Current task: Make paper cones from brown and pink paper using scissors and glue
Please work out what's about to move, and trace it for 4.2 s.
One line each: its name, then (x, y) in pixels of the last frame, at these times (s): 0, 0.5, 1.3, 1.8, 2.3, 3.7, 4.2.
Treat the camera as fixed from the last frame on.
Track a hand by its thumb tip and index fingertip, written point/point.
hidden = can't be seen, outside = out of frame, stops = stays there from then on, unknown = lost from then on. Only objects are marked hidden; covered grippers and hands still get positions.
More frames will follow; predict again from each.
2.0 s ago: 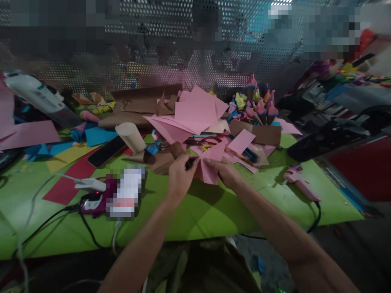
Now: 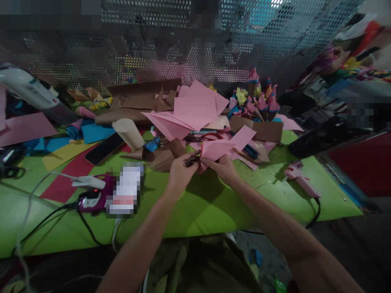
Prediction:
folded pink paper: (214, 151) (214, 151) (214, 150) (214, 150) (209, 151) (210, 166) (212, 163)
left hand: (199, 163)/(201, 151) (199, 162)/(201, 151) (201, 166)/(202, 150) (199, 166)/(200, 150) (191, 163)/(194, 145) (191, 165)/(201, 147) (194, 162)/(198, 158)
right hand: (199, 160)/(202, 163) (199, 160)/(201, 167) (200, 159)/(203, 165) (201, 157)/(204, 163) (214, 149)/(214, 148) (204, 158)/(204, 157) (209, 154)/(210, 154)

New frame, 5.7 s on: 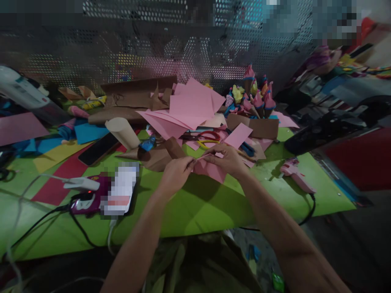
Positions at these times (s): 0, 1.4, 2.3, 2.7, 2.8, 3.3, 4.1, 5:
folded pink paper: (208, 168) (204, 141) (197, 143) (198, 144) (199, 144) (203, 145) (196, 144) (197, 144)
left hand: (195, 162)/(194, 171) (197, 159)/(199, 161) (195, 153)/(197, 158) (194, 152)/(197, 156) (194, 152)/(196, 157) (197, 155)/(197, 161) (194, 151)/(196, 160) (196, 152)/(197, 163)

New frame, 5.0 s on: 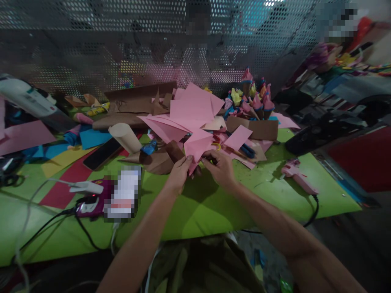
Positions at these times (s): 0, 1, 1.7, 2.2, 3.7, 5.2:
folded pink paper: (197, 146) (200, 146) (202, 153) (207, 167) (205, 171) (205, 170)
left hand: (196, 155)/(198, 166) (197, 158)/(194, 165) (192, 161)/(194, 166) (197, 166)/(195, 173) (195, 164)/(198, 165) (195, 163)/(199, 165)
right hand: (203, 160)/(201, 162) (202, 158)/(201, 160) (208, 149)/(213, 137) (202, 158)/(207, 160) (199, 160)/(204, 163) (204, 154)/(203, 157)

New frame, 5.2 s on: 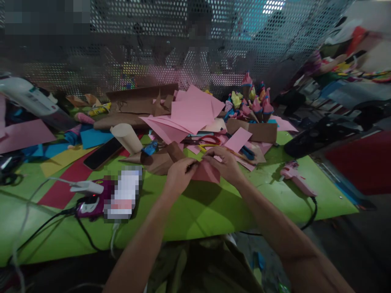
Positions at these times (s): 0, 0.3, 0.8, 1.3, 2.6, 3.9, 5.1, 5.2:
folded pink paper: (206, 171) (200, 161) (199, 162) (204, 168) (207, 163) (201, 159) (200, 165) (200, 166)
left hand: (196, 164)/(200, 166) (188, 156)/(191, 160) (189, 157)/(193, 157) (192, 160)/(196, 156) (191, 161)/(197, 151) (189, 158)/(193, 150) (192, 165)/(201, 155) (193, 166)/(202, 156)
right hand: (205, 155)/(204, 158) (215, 155)/(205, 146) (205, 160)/(198, 156) (203, 159)/(197, 158) (207, 156)/(204, 156) (200, 159)/(196, 149) (199, 159)/(196, 160) (200, 159)/(197, 161)

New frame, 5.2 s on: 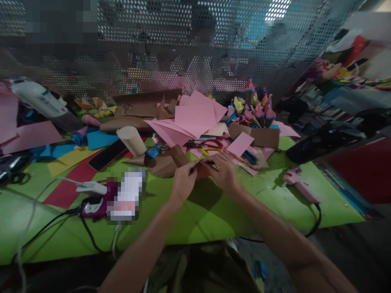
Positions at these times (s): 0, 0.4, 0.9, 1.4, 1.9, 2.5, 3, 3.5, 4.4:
folded pink paper: (203, 169) (203, 169) (199, 169) (200, 173) (196, 166) (196, 167) (201, 177) (203, 178) (196, 170)
left hand: (195, 169)/(204, 159) (200, 164)/(204, 160) (193, 159)/(194, 159) (199, 162)/(196, 162) (190, 158)/(185, 158) (192, 158)/(188, 159) (202, 165)/(201, 166) (204, 165)/(202, 166) (194, 159)/(191, 162)
right hand: (202, 162)/(200, 164) (203, 162)/(201, 165) (205, 160)/(201, 158) (202, 164)/(204, 167) (206, 163)/(205, 154) (212, 163)/(210, 162) (202, 168)/(206, 169) (200, 168)/(205, 170) (202, 166)/(205, 170)

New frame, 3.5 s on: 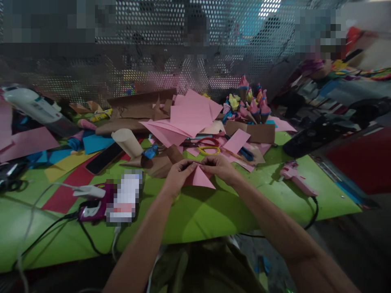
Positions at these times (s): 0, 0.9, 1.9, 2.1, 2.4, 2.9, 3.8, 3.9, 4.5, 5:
folded pink paper: (200, 177) (192, 170) (208, 176) (201, 166) (203, 166) (203, 169) (203, 174) (203, 175) (203, 175) (203, 172)
left hand: (200, 164)/(198, 165) (191, 159)/(188, 161) (202, 173)/(202, 171) (196, 166)/(195, 164) (200, 167)/(196, 166) (200, 166)/(193, 168) (201, 166)/(196, 167) (200, 166)/(195, 167) (200, 166)/(194, 168) (200, 169)/(199, 169)
right hand: (197, 168)/(202, 169) (199, 165)/(202, 169) (207, 159)/(206, 159) (209, 157)/(202, 145) (203, 165)/(202, 161) (202, 165)/(203, 165) (205, 163)/(204, 161) (206, 163)/(204, 162) (208, 166)/(205, 166) (205, 157)/(204, 154)

